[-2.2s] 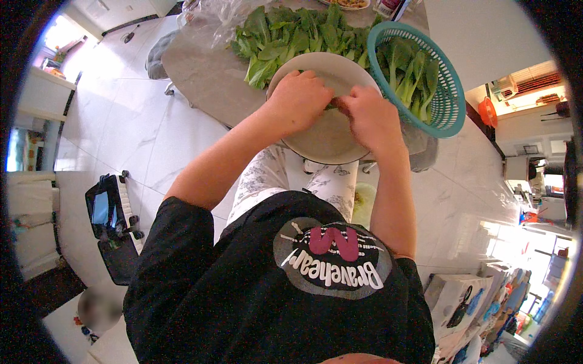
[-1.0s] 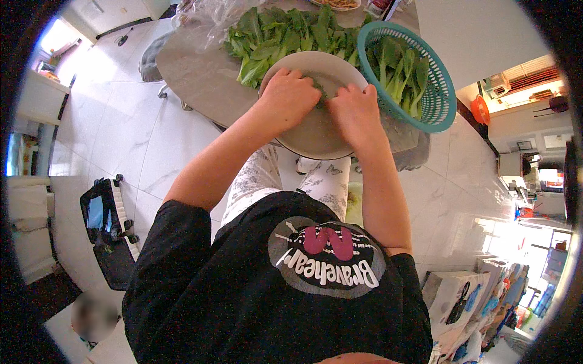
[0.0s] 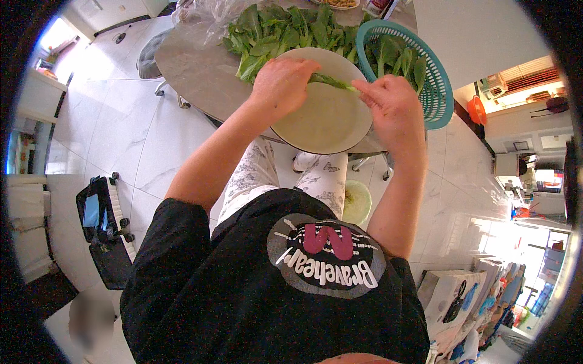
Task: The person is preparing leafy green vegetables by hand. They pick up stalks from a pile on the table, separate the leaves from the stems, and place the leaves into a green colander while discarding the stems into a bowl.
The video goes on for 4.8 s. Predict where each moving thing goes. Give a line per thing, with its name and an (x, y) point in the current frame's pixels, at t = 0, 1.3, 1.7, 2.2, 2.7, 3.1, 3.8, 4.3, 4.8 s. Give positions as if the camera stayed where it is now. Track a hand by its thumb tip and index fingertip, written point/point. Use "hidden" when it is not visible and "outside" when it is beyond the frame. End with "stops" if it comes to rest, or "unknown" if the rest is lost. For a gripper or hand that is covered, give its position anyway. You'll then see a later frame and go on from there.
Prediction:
large green bok choy leaf: (328, 81) (335, 75) (343, 78) (357, 82) (351, 68) (354, 60) (413, 72) hidden hidden
left hand: (304, 79)/(315, 68) (313, 83)/(310, 71) (309, 80)/(313, 66) (312, 80)/(312, 54) (310, 79)/(305, 46) (306, 75)/(296, 39) (304, 79)/(300, 45) (304, 74)/(304, 58) (237, 47)/(231, 43)
right hand: (366, 98)/(359, 87) (384, 72)/(380, 64) (403, 85)/(393, 70) (406, 99)/(397, 78) (401, 96)/(394, 77) (407, 88)/(405, 80) (413, 89)/(416, 85) (372, 80)/(375, 76) (374, 78)/(375, 73)

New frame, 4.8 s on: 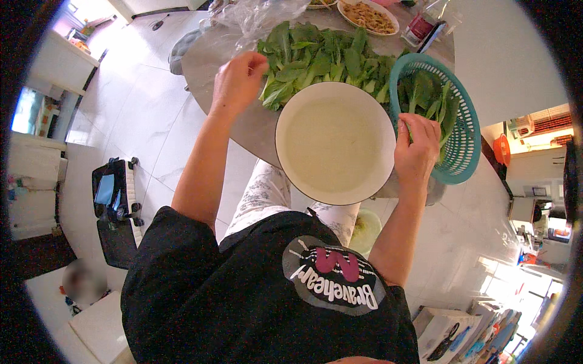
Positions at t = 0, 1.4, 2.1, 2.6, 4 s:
left hand: (265, 66)/(259, 60) (332, 114)/(329, 97) (327, 124)/(331, 117) (334, 126)/(326, 123) (316, 126)/(327, 108)
right hand: (402, 121)/(404, 116) (353, 134)/(353, 131) (354, 120)/(355, 117) (350, 123)/(350, 123) (356, 128)/(356, 124)

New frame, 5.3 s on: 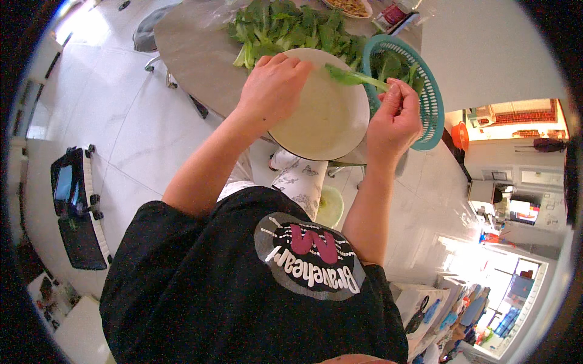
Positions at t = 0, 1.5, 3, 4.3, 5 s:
small green bok choy leaf: (353, 78) (314, 94) (318, 85) (316, 85) (396, 81)
left hand: (298, 78)/(307, 68) (310, 83)/(314, 76) (297, 91)/(301, 83) (313, 92)/(303, 85) (307, 73)/(302, 67)
right hand: (389, 84)/(385, 80) (322, 88)/(322, 68) (331, 90)/(329, 88) (321, 84)/(323, 82) (406, 77)/(405, 74)

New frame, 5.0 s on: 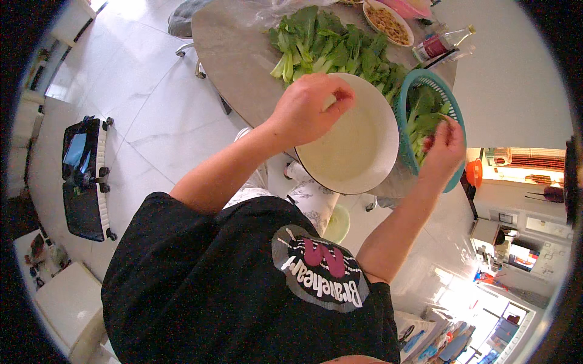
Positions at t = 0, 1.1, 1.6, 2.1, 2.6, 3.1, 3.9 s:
bunch of small bok choy leaves: hidden (295, 71) (295, 71) (295, 71) (295, 72) (318, 65) (369, 87)
left hand: (346, 101)/(342, 94) (284, 59)/(272, 39) (287, 55)/(273, 41) (284, 41)/(270, 24) (303, 46)/(287, 24) (309, 74)/(308, 60) (362, 102)/(362, 91)
right hand: (439, 120)/(438, 116) (377, 117)/(381, 107) (369, 122)/(372, 116) (370, 121)/(372, 117) (369, 118)/(371, 116) (371, 117)/(372, 113) (367, 118)/(375, 101)

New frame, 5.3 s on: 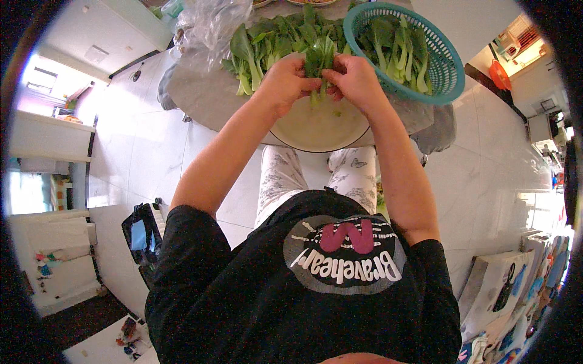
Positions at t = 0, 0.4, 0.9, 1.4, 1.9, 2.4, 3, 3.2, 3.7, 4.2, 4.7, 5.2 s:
bunch of small bok choy leaves: (319, 64) (319, 56) (316, 59) (317, 64) (313, 60) (313, 60) (310, 75) (310, 77) (324, 64) (321, 62) (309, 87) (315, 72)
left hand: (321, 81)/(322, 67) (318, 77)/(317, 65) (311, 64)/(312, 54) (310, 68)/(314, 47) (306, 70)/(309, 38) (306, 66)/(311, 39) (317, 81)/(322, 74) (314, 84)/(319, 79) (314, 68)/(313, 65) (296, 70)/(296, 60) (292, 88)/(297, 63) (306, 81)/(303, 68)
right hand: (325, 72)/(327, 72) (330, 64)/(331, 66) (322, 67)/(323, 66) (315, 83)/(317, 73) (315, 79)/(318, 78) (313, 85)/(313, 71) (330, 93)/(331, 89) (328, 97)/(329, 94) (316, 75)/(312, 72) (325, 77)/(330, 70) (328, 95)/(325, 89) (321, 77)/(316, 71)

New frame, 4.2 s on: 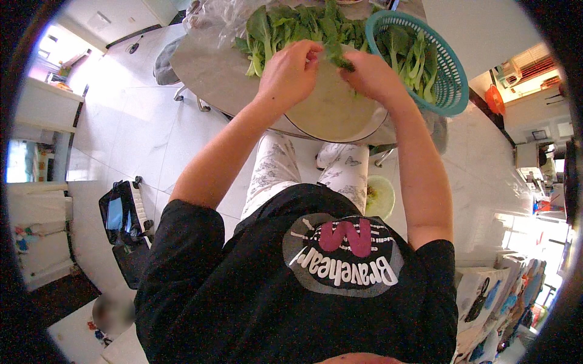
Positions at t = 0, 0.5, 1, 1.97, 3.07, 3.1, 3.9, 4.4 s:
bunch of small bok choy leaves: (338, 57) (321, 79) (332, 65) (372, 35) (427, 54) (426, 56) hidden hidden
left hand: (315, 60)/(316, 51) (307, 77)/(317, 54) (323, 72)/(321, 60) (321, 66)/(319, 62) (323, 74)/(320, 71) (323, 74)/(320, 71) (315, 64)/(315, 60) (304, 58)/(307, 54)
right hand: (339, 73)/(345, 67) (338, 90)/(335, 84) (337, 71)/(333, 65) (365, 38)/(363, 41) (428, 42)/(424, 42) (423, 41)/(420, 40) (340, 70)/(332, 65) (348, 73)/(347, 74)

